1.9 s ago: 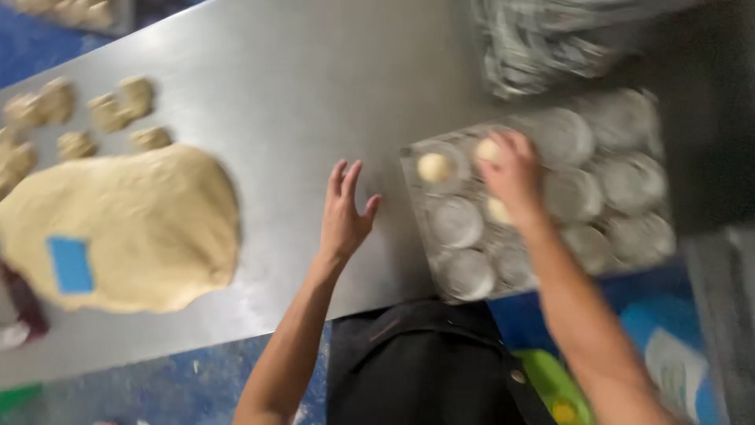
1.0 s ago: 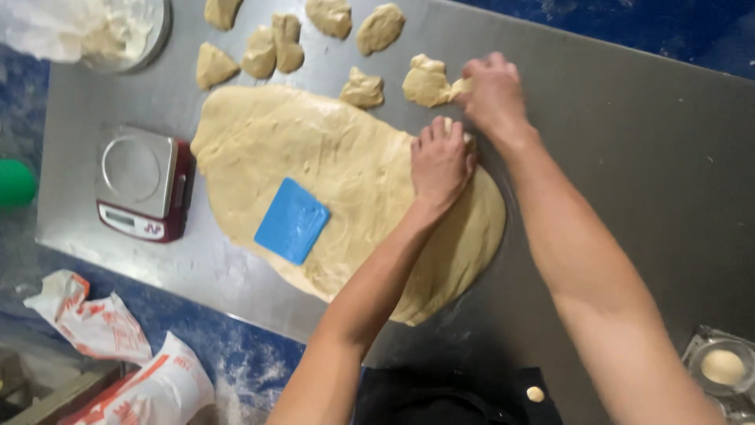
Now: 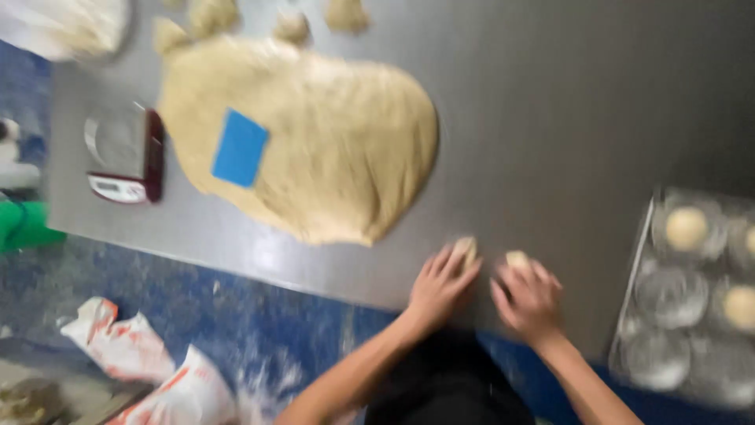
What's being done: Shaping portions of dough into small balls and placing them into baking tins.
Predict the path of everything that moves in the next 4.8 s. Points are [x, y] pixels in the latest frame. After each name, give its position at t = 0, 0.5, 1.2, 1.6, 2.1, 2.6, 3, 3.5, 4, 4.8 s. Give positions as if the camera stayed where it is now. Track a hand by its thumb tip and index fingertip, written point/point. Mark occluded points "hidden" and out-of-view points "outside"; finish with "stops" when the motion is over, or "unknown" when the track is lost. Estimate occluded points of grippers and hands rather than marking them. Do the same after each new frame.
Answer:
small dough portion: [466, 250] [440, 269] hidden hidden hidden [447, 263] [445, 258] [443, 253] hidden hidden
small dough portion: [517, 261] [542, 272] hidden hidden hidden [527, 277] [530, 278] [535, 278] [557, 258] [539, 262]
left hand: [469, 285]/[478, 261] [439, 280]/[442, 257] [490, 266]/[493, 242] [486, 253]/[488, 229] [476, 273]/[485, 253] [453, 275]/[456, 260] [462, 277]/[472, 261] [445, 262]/[447, 248] [465, 226]/[462, 210] [450, 232]/[444, 223]
right hand: [496, 282]/[504, 269] [532, 281]/[552, 261] [502, 247]/[513, 236] [492, 239]/[504, 235] [501, 263]/[510, 255] [516, 287]/[526, 278] [506, 274]/[509, 265] [522, 281]/[538, 274] [536, 252]/[550, 247] [528, 255]/[539, 251]

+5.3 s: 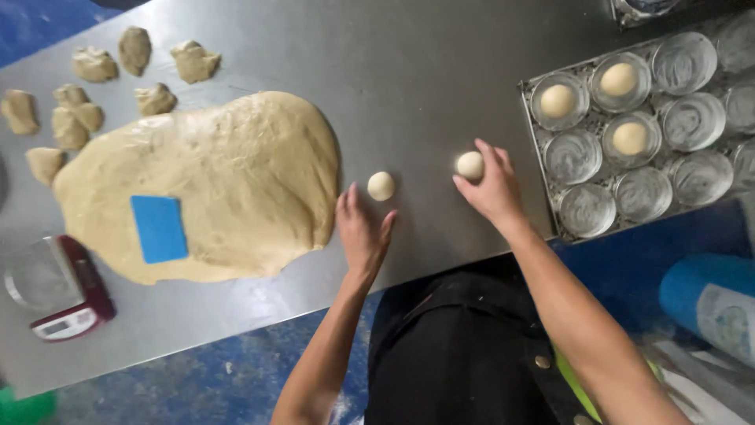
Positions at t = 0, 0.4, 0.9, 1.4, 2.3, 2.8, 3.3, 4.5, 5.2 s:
small dough portion: [381, 185] [458, 185] [563, 185] [598, 180] [589, 163] stops
small dough portion: [470, 165] [517, 191] [637, 209] [638, 211] [659, 206] stops
small dough portion: [155, 99] [155, 99] [155, 99] [155, 99] [155, 99] [155, 99] [155, 99] [122, 86] [276, 136]
small dough portion: [195, 61] [195, 61] [195, 61] [195, 61] [195, 61] [195, 61] [195, 61] [224, 71] [485, 189]
left hand: [394, 214]/[351, 185] [389, 195]/[384, 181] [572, 195]/[575, 177] [611, 206]/[631, 154] outside [750, 202]/[739, 174] [478, 209]/[498, 172] [112, 92]/[108, 81] [250, 153]/[212, 102]
right hand: [458, 175]/[479, 139] [508, 197]/[519, 178] [629, 215]/[642, 198] [629, 222]/[638, 203] [672, 155]/[682, 130] outside/[734, 235] [560, 298]/[506, 222] [222, 72]/[221, 58] [480, 194]/[490, 178]

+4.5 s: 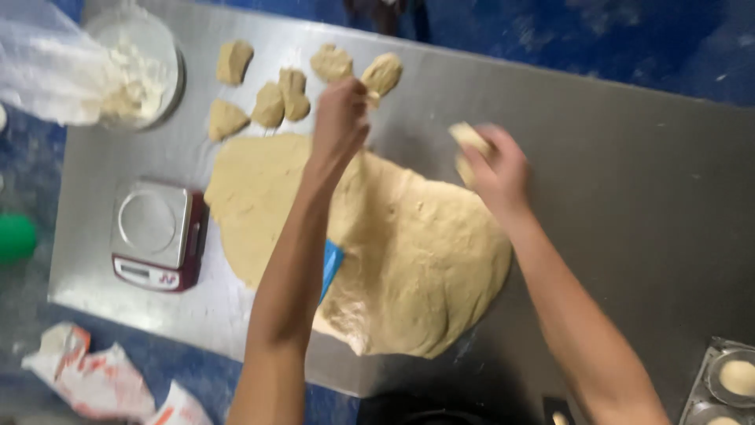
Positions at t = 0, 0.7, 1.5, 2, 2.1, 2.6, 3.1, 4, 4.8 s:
small dough portion: [367, 99] [669, 423] [529, 358] [527, 348] [526, 346] [524, 337] [509, 344] [501, 327] [505, 327]
small dough portion: [470, 149] [635, 399] [594, 354] [593, 355] [593, 355] [593, 355] [601, 373] [608, 370] [606, 370]
left hand: [358, 102]/[363, 92] outside [539, 354]/[539, 323] [561, 323]/[554, 299] [557, 335]/[564, 315] [539, 366]/[555, 350] [509, 365]/[523, 349] [498, 345]/[512, 332] [550, 366]/[562, 349]
right hand: [467, 148]/[473, 135] [628, 403]/[643, 392] [581, 356]/[599, 347] [596, 308]/[609, 309] [560, 338]/[574, 329] [575, 366]/[582, 357] [588, 375]/[602, 362] [599, 373]/[613, 362] [579, 365]/[589, 352]

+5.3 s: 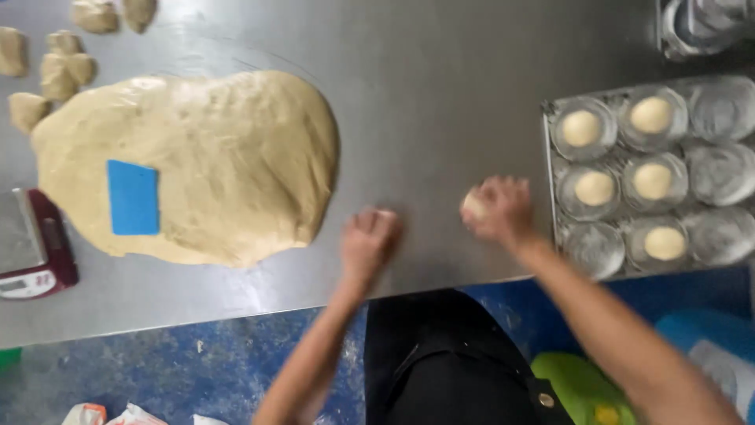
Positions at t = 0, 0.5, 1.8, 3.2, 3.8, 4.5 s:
small dough portion: [385, 216] hidden hidden [528, 254] [577, 252] [583, 245]
small dough portion: [474, 205] [482, 186] [488, 184] [750, 195] [727, 181] [713, 151]
left hand: [393, 225]/[387, 215] [389, 213]/[380, 195] [385, 194]/[372, 188] [556, 269]/[559, 245] [612, 290]/[626, 249] [411, 268]/[398, 231]
right hand: [465, 204]/[471, 194] [470, 185]/[481, 175] [470, 189]/[481, 178] [726, 199]/[754, 178] [709, 188]/[721, 164] [563, 197]/[562, 197]

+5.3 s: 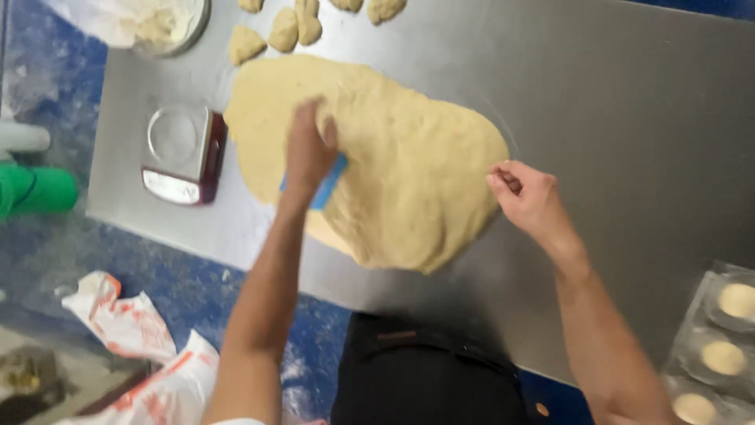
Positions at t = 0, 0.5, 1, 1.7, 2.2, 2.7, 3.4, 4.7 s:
small dough portion: [283, 31] [305, 75] [226, 105] hidden hidden [540, 305] hidden hidden
small dough portion: [308, 21] [322, 67] [561, 118] [593, 291] [594, 299] [595, 308] hidden hidden
left hand: [330, 122]/[320, 100] [302, 83]/[300, 58] [202, 101]/[214, 81] [569, 287]/[568, 264] [573, 314]/[586, 294] [534, 328]/[555, 316] [574, 275]/[577, 260] [587, 280]/[589, 260]
right hand: [492, 176]/[493, 170] [331, 73]/[299, 29] [563, 131]/[557, 110] [589, 284]/[604, 286] [586, 308]/[601, 295] [583, 329]/[592, 318] [617, 269]/[627, 267] [635, 278]/[654, 277]

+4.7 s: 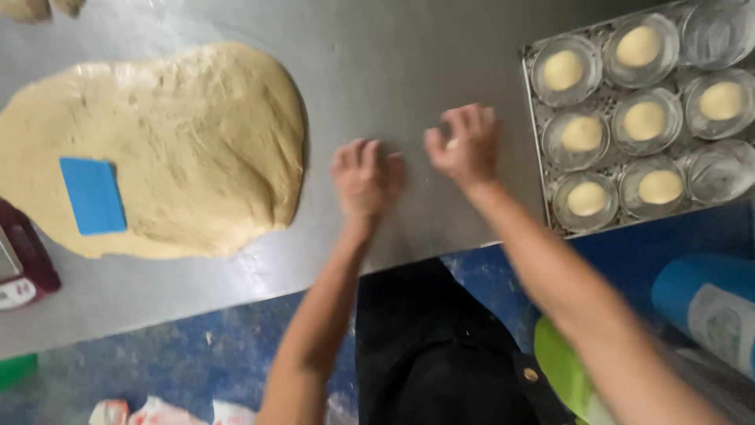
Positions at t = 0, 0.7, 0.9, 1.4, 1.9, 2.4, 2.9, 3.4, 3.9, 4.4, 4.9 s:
small dough portion: hidden hidden hidden hidden hidden [391, 188] [448, 184] [579, 115] [746, 27] hidden hidden
small dough portion: hidden [472, 180] [463, 180] [443, 181] [447, 186] [460, 172] outside outside outside hidden hidden
left hand: [391, 166]/[377, 147] [383, 206]/[368, 192] [405, 176]/[399, 153] [400, 207]/[400, 185] [377, 208]/[379, 196] [408, 205]/[408, 180] [460, 182]/[458, 167] [737, 74]/outside [587, 103]/[589, 47] [198, 100]/[165, 79] [97, 115]/[63, 101]
right hand: [429, 135]/[442, 124] [454, 177]/[465, 170] [413, 150]/[424, 138] [430, 198]/[430, 179] [440, 194]/[440, 180] [456, 171]/[463, 155] outside outside outside [352, 91]/[352, 74] [107, 93]/[74, 26]

